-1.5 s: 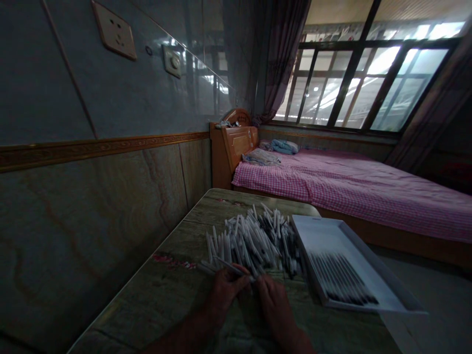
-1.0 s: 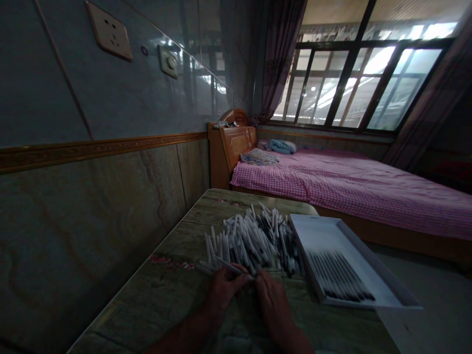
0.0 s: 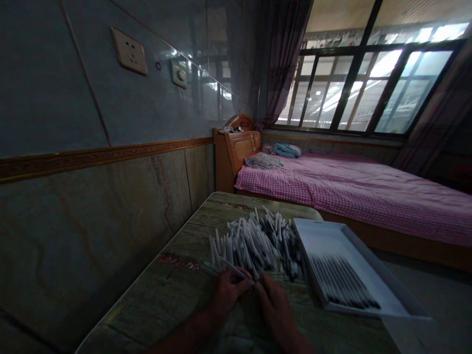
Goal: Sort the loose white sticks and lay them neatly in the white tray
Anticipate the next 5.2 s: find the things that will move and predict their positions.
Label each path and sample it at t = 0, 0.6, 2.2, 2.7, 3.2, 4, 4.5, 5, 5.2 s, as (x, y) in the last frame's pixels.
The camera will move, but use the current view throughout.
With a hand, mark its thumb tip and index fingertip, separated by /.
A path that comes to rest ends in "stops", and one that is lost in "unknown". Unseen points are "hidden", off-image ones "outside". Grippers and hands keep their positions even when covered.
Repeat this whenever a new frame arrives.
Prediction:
white pen-like stick: (239, 272) (248, 275) (250, 267) (241, 270) (243, 274) (256, 270) (367, 271) (365, 285) (362, 287)
right hand: (257, 284)/(256, 296) (263, 274)/(261, 295) (259, 280)/(257, 285) (256, 284)/(255, 290) (254, 287)/(252, 293) (256, 276)/(259, 294) (370, 277)/(369, 287) (380, 290)/(380, 301) (363, 282)/(358, 286)

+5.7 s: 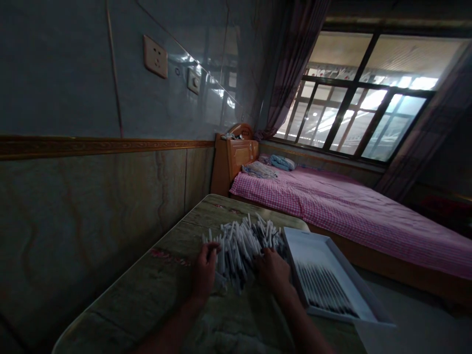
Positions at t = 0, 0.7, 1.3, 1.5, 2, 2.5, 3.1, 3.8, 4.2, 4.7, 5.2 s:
white pen-like stick: hidden hidden (218, 250) (218, 251) (218, 249) (210, 247) (209, 247) (226, 266) (219, 252) (221, 252) (233, 262)
left hand: (216, 249)/(217, 246) (231, 256)/(234, 253) (231, 251)/(230, 257) (231, 252)/(229, 254) (230, 252)/(228, 252) (216, 243)/(217, 248) (214, 242)/(215, 248) (238, 260)/(239, 266) (228, 249)/(227, 251) (229, 252)/(227, 252) (240, 263)/(237, 260)
right hand: (262, 257)/(262, 256) (259, 262)/(256, 265) (279, 269)/(276, 260) (279, 271)/(276, 271) (280, 274)/(275, 268) (272, 271)/(268, 267) (249, 287)/(246, 293) (245, 283)/(244, 276) (250, 282)/(244, 281) (245, 287)/(241, 290) (252, 267)/(247, 270)

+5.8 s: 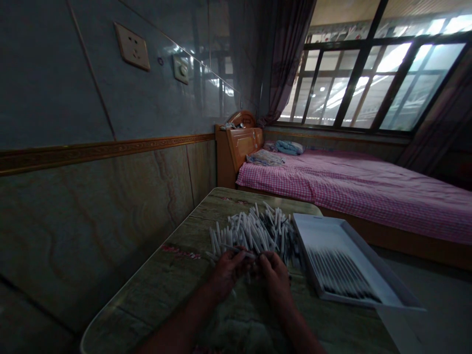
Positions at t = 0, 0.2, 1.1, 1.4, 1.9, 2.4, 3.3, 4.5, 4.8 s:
white pen-like stick: (240, 252) (239, 251) (238, 252) (238, 252) (236, 253) (237, 254) (239, 254) (248, 251) (253, 243)
left hand: (246, 252)/(244, 251) (244, 250)/(241, 249) (246, 252)/(241, 249) (246, 253)/(242, 251) (248, 255)/(243, 254) (251, 258)/(245, 257) (250, 256)/(245, 255) (243, 255)/(240, 251) (219, 240)/(219, 238)
right hand: (260, 255)/(259, 259) (261, 255)/(259, 254) (257, 258)/(256, 257) (257, 259)/(256, 257) (258, 261)/(256, 266) (261, 266)/(254, 268) (259, 260)/(255, 274) (258, 255)/(260, 269) (263, 252)/(262, 266)

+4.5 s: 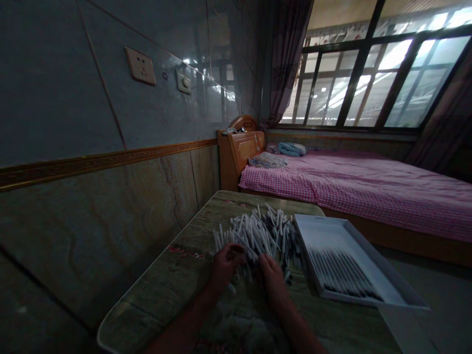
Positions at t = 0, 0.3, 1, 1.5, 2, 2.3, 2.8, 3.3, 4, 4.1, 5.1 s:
white pen-like stick: (249, 251) (254, 244) stops
left hand: (244, 254)/(241, 251) (221, 240)/(221, 239) (232, 263)/(242, 264) (234, 269)/(242, 266) (239, 269)/(244, 271) (237, 261)/(242, 264) (233, 266)/(242, 267) (240, 270)/(244, 268) (222, 247)/(226, 242) (223, 246)/(227, 242) (236, 239)/(232, 234)

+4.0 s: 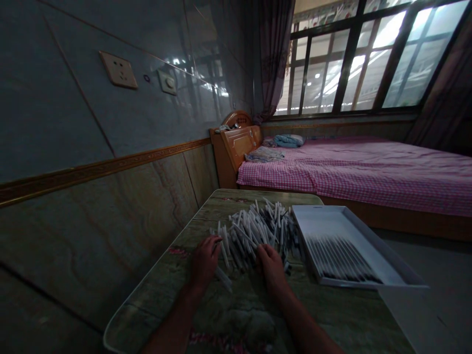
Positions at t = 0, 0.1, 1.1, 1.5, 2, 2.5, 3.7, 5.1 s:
white pen-like stick: (247, 240) (249, 240) (248, 240) (246, 241) (243, 246) (241, 249) (234, 257) (370, 255)
left hand: (219, 244)/(223, 239) (221, 243)/(225, 239) (233, 235)/(229, 231) (222, 238)/(220, 234) (220, 238)/(218, 231) (220, 237)/(218, 230) (220, 238)/(219, 234) (204, 236)/(204, 231)
right hand: (257, 245)/(258, 255) (257, 244)/(259, 255) (257, 245)/(259, 256) (255, 246)/(257, 256) (253, 252)/(255, 257) (251, 254)/(253, 258) (237, 265)/(244, 277) (381, 255)/(380, 257)

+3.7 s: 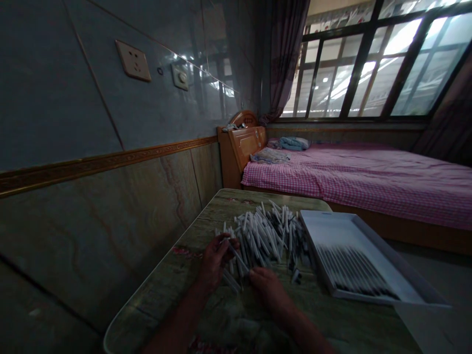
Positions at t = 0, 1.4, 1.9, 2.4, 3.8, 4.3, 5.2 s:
white pen-like stick: (240, 261) (382, 267) (366, 268) stops
white pen-like stick: hidden hidden hidden hidden (222, 241) (211, 238) (216, 240)
shallow white tray: (356, 258) (356, 258) (346, 251) (336, 251) (339, 255) stops
left hand: (229, 241)/(227, 236) (210, 237)/(210, 232) (216, 238)/(217, 233) (225, 236)/(225, 230) (232, 243)/(235, 243) (218, 236)/(221, 241) (218, 235)/(221, 239)
right hand: (245, 270)/(252, 284) (396, 268)/(393, 271) (406, 273)/(391, 260) (385, 256)/(383, 248) (242, 262)/(241, 263) (254, 282)/(251, 282) (260, 287)/(258, 289)

